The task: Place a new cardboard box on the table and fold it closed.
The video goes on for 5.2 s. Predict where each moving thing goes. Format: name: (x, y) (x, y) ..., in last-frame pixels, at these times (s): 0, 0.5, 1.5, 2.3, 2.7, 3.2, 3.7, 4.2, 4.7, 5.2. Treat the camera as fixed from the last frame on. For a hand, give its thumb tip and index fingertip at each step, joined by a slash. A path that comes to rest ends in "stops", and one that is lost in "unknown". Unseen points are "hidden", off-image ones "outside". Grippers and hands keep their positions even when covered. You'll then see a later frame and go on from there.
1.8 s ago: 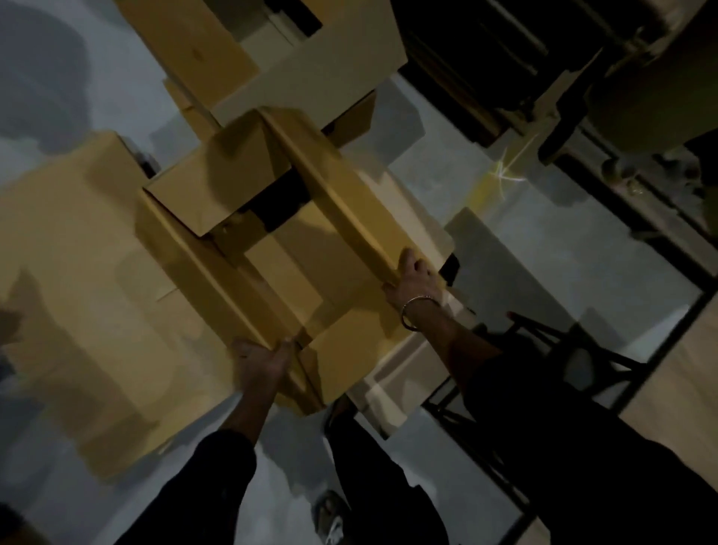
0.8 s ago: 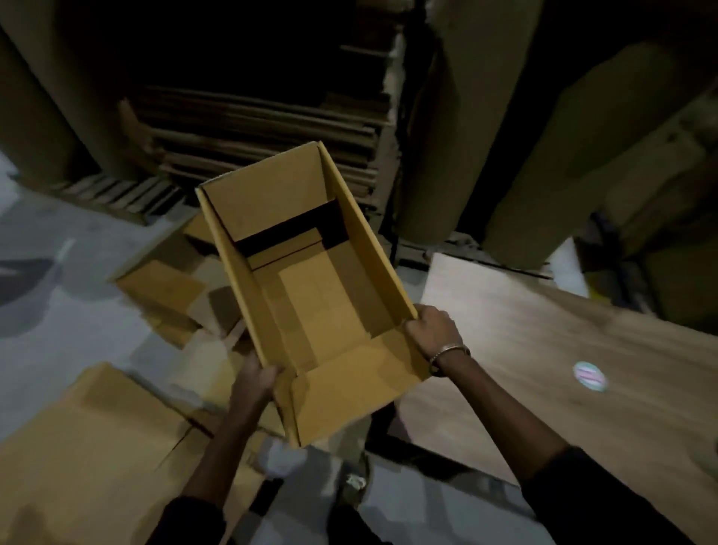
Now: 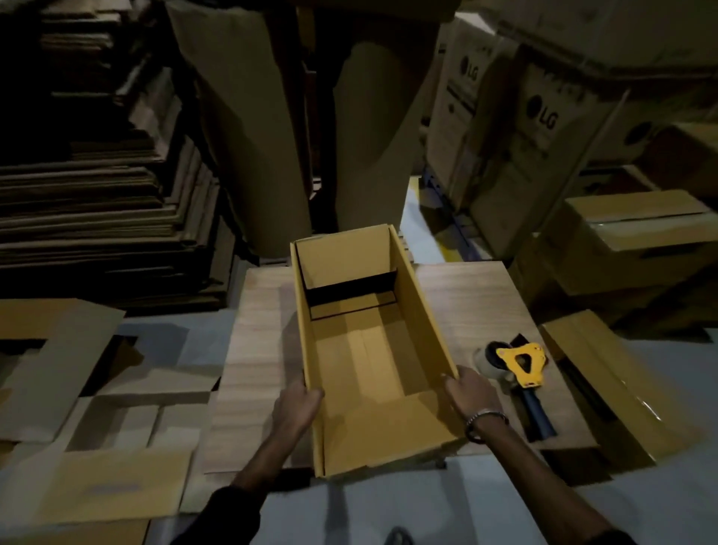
brown cardboard box: (370, 348) (373, 351) (373, 350) (376, 353) (391, 345) (395, 342) (376, 339) (377, 336) (368, 343) (376, 343)
yellow tape dispenser gun: (519, 369) (519, 369) (519, 369) (519, 369) (519, 369) (519, 369) (519, 369) (519, 369) (519, 367) (525, 327)
left hand: (320, 392)/(317, 383) (301, 386)/(289, 404) (301, 357)/(295, 356) (304, 356)/(304, 360) (387, 344)/(359, 321) (405, 368)/(376, 345) (383, 398)/(373, 374) (402, 391)/(401, 373) (451, 392)/(446, 374) (466, 354)/(465, 341)
right hand: (443, 374)/(444, 380) (401, 374)/(398, 367) (390, 342)/(397, 349) (368, 261)/(365, 260) (421, 287)/(419, 286) (500, 323)/(503, 346) (410, 392)/(405, 380) (482, 383)/(478, 376) (518, 401)/(538, 397) (536, 367)/(533, 365)

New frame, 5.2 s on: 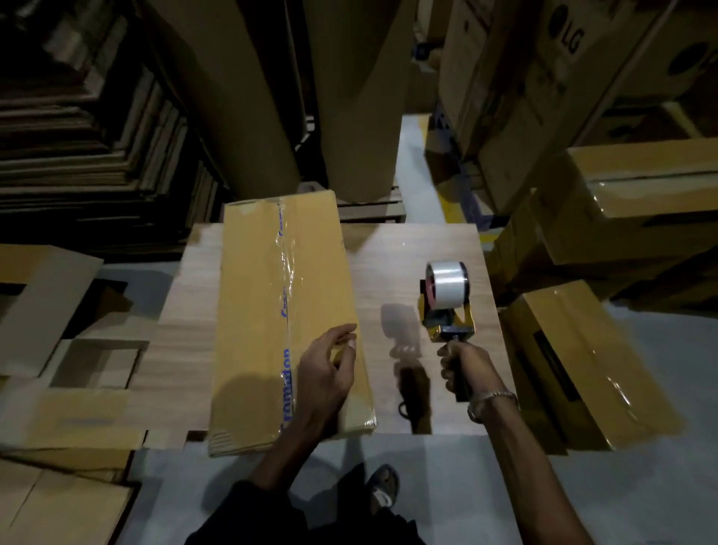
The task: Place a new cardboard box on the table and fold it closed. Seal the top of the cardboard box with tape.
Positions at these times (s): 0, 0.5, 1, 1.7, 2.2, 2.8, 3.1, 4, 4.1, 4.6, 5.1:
yellow tape dispenser gun: (448, 309) (392, 309) (379, 317) (313, 291) (301, 291) (298, 285) (299, 282) (297, 269) (295, 266) (275, 245) (274, 246)
left hand: (350, 343)/(354, 327) (342, 307)/(365, 324) (323, 300)/(343, 325) (265, 266)/(275, 262) (263, 273)/(266, 271) (262, 262)/(272, 256) (264, 261)/(271, 252) (250, 262)/(264, 256) (243, 263)/(263, 264) (255, 232)/(264, 248) (244, 243)/(255, 250)
right hand: (446, 357)/(442, 354) (413, 374)/(396, 363) (398, 378)/(379, 369) (315, 344)/(296, 333) (303, 342)/(282, 330) (299, 335)/(278, 322) (300, 332)/(280, 319) (300, 318)/(279, 305) (300, 315)/(278, 302) (276, 295)/(267, 290) (276, 295)/(267, 292)

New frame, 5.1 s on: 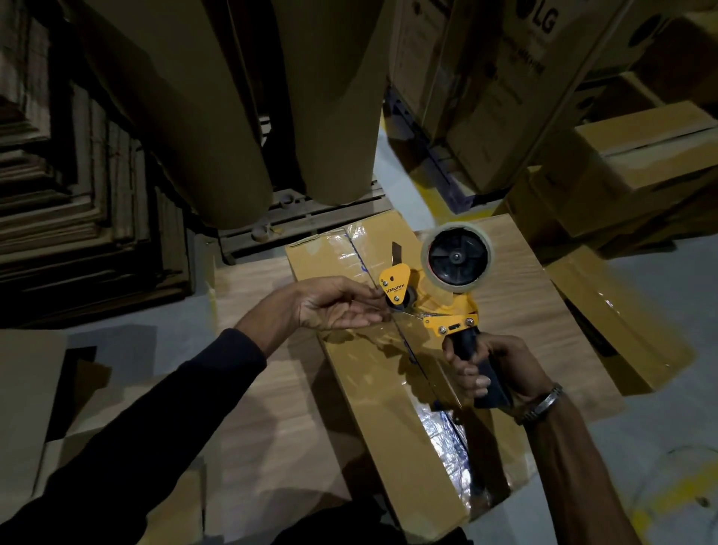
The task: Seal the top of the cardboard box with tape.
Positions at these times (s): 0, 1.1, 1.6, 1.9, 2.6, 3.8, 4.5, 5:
brown cardboard box: (404, 357) (404, 357) (404, 357) (404, 357) (390, 341) (386, 339) stops
yellow tape dispenser gun: (443, 301) (467, 305) (473, 303) (473, 304) (394, 243) (375, 216) (364, 222) (363, 221)
left hand: (377, 300)/(388, 305) (400, 310)/(405, 311) (411, 298)/(417, 298) (407, 320)/(412, 314) (351, 236)/(369, 214) (339, 230)/(341, 236) (332, 219)/(339, 224) (331, 241)/(339, 222)
right hand: (470, 359)/(445, 355) (488, 362)/(467, 356) (486, 357)/(465, 350) (485, 358)/(465, 351) (386, 282)/(395, 289) (368, 251)/(373, 256) (362, 258)/(365, 263) (360, 255)/(365, 262)

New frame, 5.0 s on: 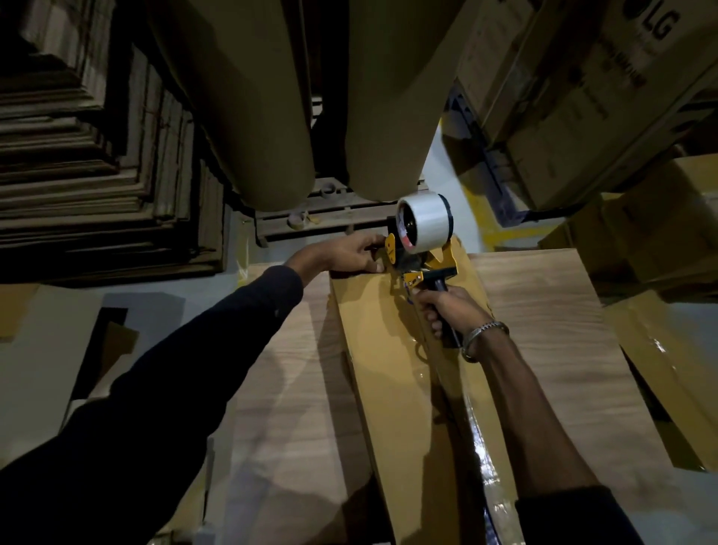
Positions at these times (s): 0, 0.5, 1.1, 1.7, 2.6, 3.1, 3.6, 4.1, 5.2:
brown cardboard box: (424, 376) (428, 383) (435, 385) (438, 392) (437, 414) (448, 413) (452, 427) (460, 446) (462, 472)
yellow tape dispenser gun: (423, 254) (427, 276) (438, 305) (435, 310) (461, 382) (479, 438) (490, 459) outside outside
left hand: (379, 266)/(391, 244) (385, 258)/(392, 255) (391, 244)/(389, 252) (395, 287)/(406, 260) (421, 338)/(419, 301) (432, 394)/(437, 355) (444, 425)/(444, 382) (452, 443)/(446, 386) (490, 544)/(485, 472)
right hand: (413, 293)/(416, 302) (417, 317)/(425, 325) (430, 355)/(440, 363) (432, 361)/(439, 369) (459, 449)/(467, 457) (471, 499)/(479, 509) (491, 521)/(498, 538) outside outside

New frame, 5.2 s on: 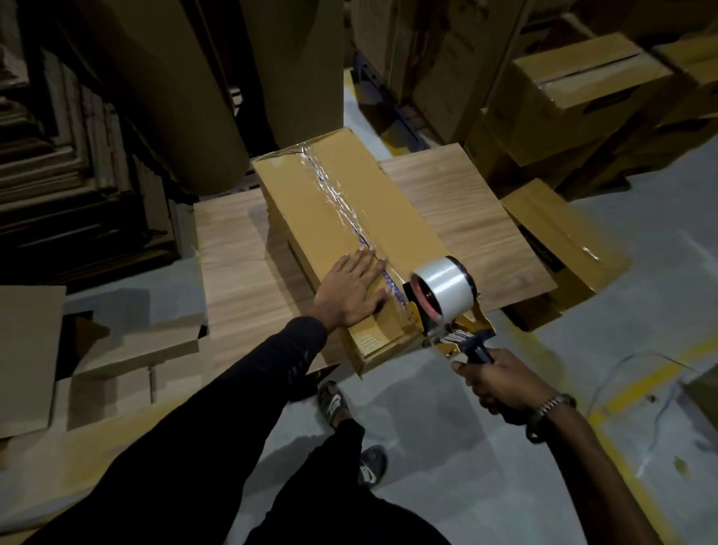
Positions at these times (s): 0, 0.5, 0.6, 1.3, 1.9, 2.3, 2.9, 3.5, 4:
brown cardboard box: (359, 242) (363, 242) (363, 243) (353, 221) (353, 211) stops
yellow tape dispenser gun: (449, 311) (468, 351) (465, 355) (434, 311) (447, 330) (436, 318) (410, 350) (473, 315) (480, 312)
left hand: (389, 285)/(383, 255) (388, 284)/(380, 253) (388, 285)/(378, 254) (378, 315)/(394, 274) (388, 305)/(396, 261) (383, 313)/(394, 262) (389, 303)/(394, 260) (407, 293)/(397, 260) (401, 299)/(394, 266)
right hand: (451, 364)/(470, 373) (467, 406)/(482, 417) (460, 408)/(478, 418) (429, 356)/(440, 364) (439, 378)/(454, 390) (423, 366)/(443, 371) (394, 393)/(406, 401) (446, 361)/(465, 373) (456, 361)/(480, 381)

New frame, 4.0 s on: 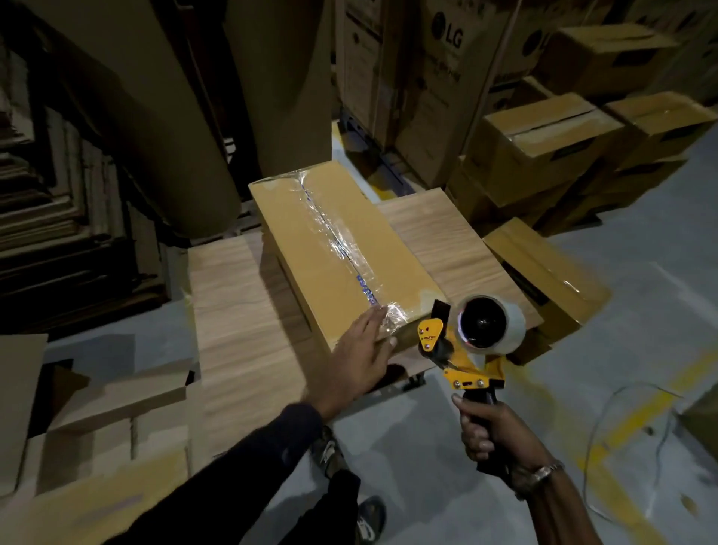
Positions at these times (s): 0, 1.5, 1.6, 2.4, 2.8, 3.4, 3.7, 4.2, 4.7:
brown cardboard box: (346, 256) (350, 249) (350, 249) (360, 256) (361, 258) (361, 257) (361, 260) (358, 256) (357, 252)
yellow tape dispenser gun: (471, 351) (370, 296) (368, 293) (369, 312) (370, 311) (379, 314) (409, 302) (403, 302) (415, 309)
left hand: (394, 339)/(386, 307) (321, 353)/(316, 351) (323, 348)/(317, 345) (333, 366)/(320, 350) (334, 352)/(322, 350) (333, 352)/(318, 345) (336, 348)/(321, 342) (330, 330)/(304, 338) (304, 324)/(279, 326)
right hand: (451, 400)/(476, 420) (414, 307)/(424, 303) (411, 304)/(423, 298) (413, 318)/(422, 315) (413, 324)/(422, 321) (426, 324)/(434, 317) (453, 309)/(458, 307) (449, 313)/(455, 308) (455, 329)/(464, 327)

